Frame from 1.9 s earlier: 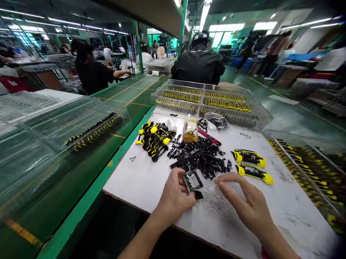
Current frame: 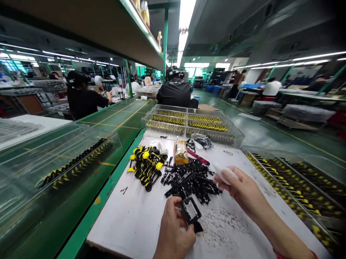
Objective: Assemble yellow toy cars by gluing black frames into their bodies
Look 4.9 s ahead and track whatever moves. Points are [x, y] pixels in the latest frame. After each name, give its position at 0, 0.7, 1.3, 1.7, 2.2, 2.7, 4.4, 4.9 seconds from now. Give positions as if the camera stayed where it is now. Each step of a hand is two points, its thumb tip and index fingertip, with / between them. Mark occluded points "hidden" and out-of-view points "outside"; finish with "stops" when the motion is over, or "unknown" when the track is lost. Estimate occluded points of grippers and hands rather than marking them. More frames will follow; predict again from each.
white glue bottle: [226, 175] [213, 155] [222, 187] [223, 188] [222, 191] [219, 192] [220, 211] [244, 230]
yellow and black toy car body: [190, 212] [191, 212] [192, 212] [192, 212] [190, 211] [189, 211] [203, 221] [209, 216]
thin applicator stick: [176, 146] [194, 154] [197, 188] [197, 190] [197, 195] [196, 196] [176, 147] [176, 147]
right hand: [221, 170]/[220, 174] [203, 151]/[202, 149] [202, 182]/[202, 181] [203, 183]/[203, 181] [203, 190]/[203, 188] [202, 192]/[203, 189] [206, 216]/[206, 211] [229, 223]/[224, 214]

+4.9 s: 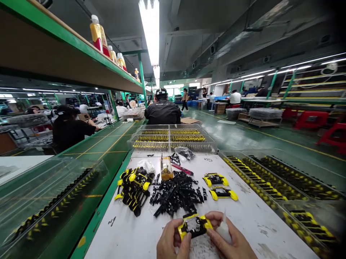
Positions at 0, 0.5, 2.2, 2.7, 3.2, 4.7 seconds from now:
white glue bottle: [224, 230] [220, 233] [260, 204] [245, 190] [248, 191] [238, 185]
yellow and black toy car body: [195, 225] [193, 225] [246, 198] [236, 192] [247, 192] [238, 183]
left hand: [185, 233]/[181, 220] [187, 239]/[186, 226] unknown
right hand: [210, 227]/[208, 220] [206, 230]/[205, 220] [248, 206]/[243, 196] [235, 195]/[231, 190] [240, 195]/[234, 188] [232, 186]/[230, 180]

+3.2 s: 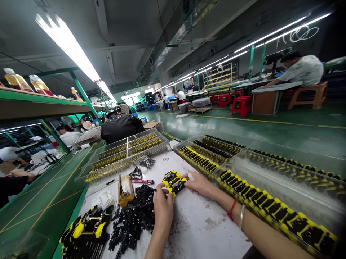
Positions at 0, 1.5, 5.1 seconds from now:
yellow and black toy car body: [177, 185] [172, 181] [171, 181]
left hand: [170, 192]/[167, 185] [169, 186]/[167, 182] outside/[113, 248]
right hand: [186, 183]/[182, 179] [181, 178]/[179, 172] unknown

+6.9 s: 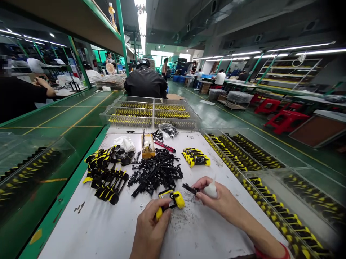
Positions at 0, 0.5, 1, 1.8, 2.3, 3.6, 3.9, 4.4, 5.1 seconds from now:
white glue bottle: [211, 190] [195, 207] [204, 213] [189, 213] [190, 213] [193, 212] [192, 209] [188, 212] [182, 203]
black plastic frame strip: [190, 189] [175, 203] [179, 208] [170, 207] [170, 207] [168, 212] [166, 212] [164, 211] hidden
left hand: [169, 210]/[171, 202] [167, 206]/[170, 210] [156, 199]/[156, 187] [162, 204]/[162, 190] [162, 203]/[163, 190] [165, 211]/[164, 193] [164, 211]/[163, 192] [162, 206]/[162, 191] [162, 200]/[166, 193]
right hand: [197, 193]/[195, 188] [184, 205]/[182, 206] [190, 203]/[188, 207] [183, 205]/[177, 207] [186, 205]/[178, 209] [182, 204]/[178, 205] [180, 204]/[177, 206] [180, 203]/[175, 204] [181, 206]/[178, 204]

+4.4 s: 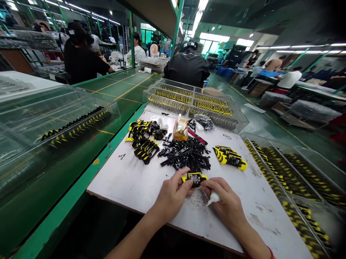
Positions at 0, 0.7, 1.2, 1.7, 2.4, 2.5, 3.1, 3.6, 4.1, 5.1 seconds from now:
white glue bottle: [214, 197] [208, 188] [213, 190] [220, 190] [221, 198] [220, 196] [216, 177] [201, 169] [199, 169] hidden
yellow and black toy car body: [194, 179] [194, 183] [194, 182] [197, 184] [202, 187] [202, 186] [198, 186] [192, 188] [192, 188] [187, 179]
left hand: [192, 181]/[191, 171] [192, 177]/[194, 174] [200, 186]/[192, 173] [203, 191]/[189, 172] [188, 201]/[207, 193] [188, 202]/[206, 191] [195, 189]/[185, 177] [193, 184]/[178, 164] [189, 197]/[186, 176] [188, 189]/[181, 171]
right hand: [207, 187]/[202, 186] [206, 190]/[204, 187] [207, 190]/[205, 187] [210, 194]/[208, 185] [208, 198]/[215, 189] [206, 195]/[213, 188] [205, 179]/[204, 176] [192, 171]/[191, 173] [190, 170]/[190, 173] [215, 168]/[212, 167]

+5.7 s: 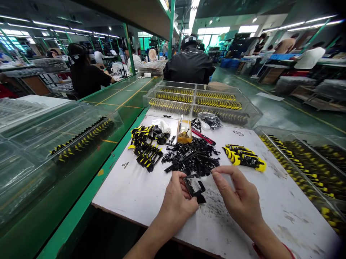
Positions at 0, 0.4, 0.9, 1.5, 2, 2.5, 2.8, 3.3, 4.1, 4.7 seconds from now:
white glue bottle: hidden hidden hidden [226, 174] [222, 179] [219, 179] [219, 179] [238, 171] [200, 127] [227, 161]
thin applicator stick: [181, 124] [181, 124] [181, 124] [181, 124] [181, 124] [181, 124] [181, 124] [181, 124] [190, 131] [201, 167]
right hand: [216, 174]/[214, 173] [215, 175]/[213, 173] [217, 174]/[214, 173] [223, 172]/[222, 171] [221, 179]/[219, 179] [219, 179]/[217, 180] [220, 179]/[219, 179] [244, 162]/[234, 162] [191, 126]/[191, 126] [206, 158]/[208, 157]

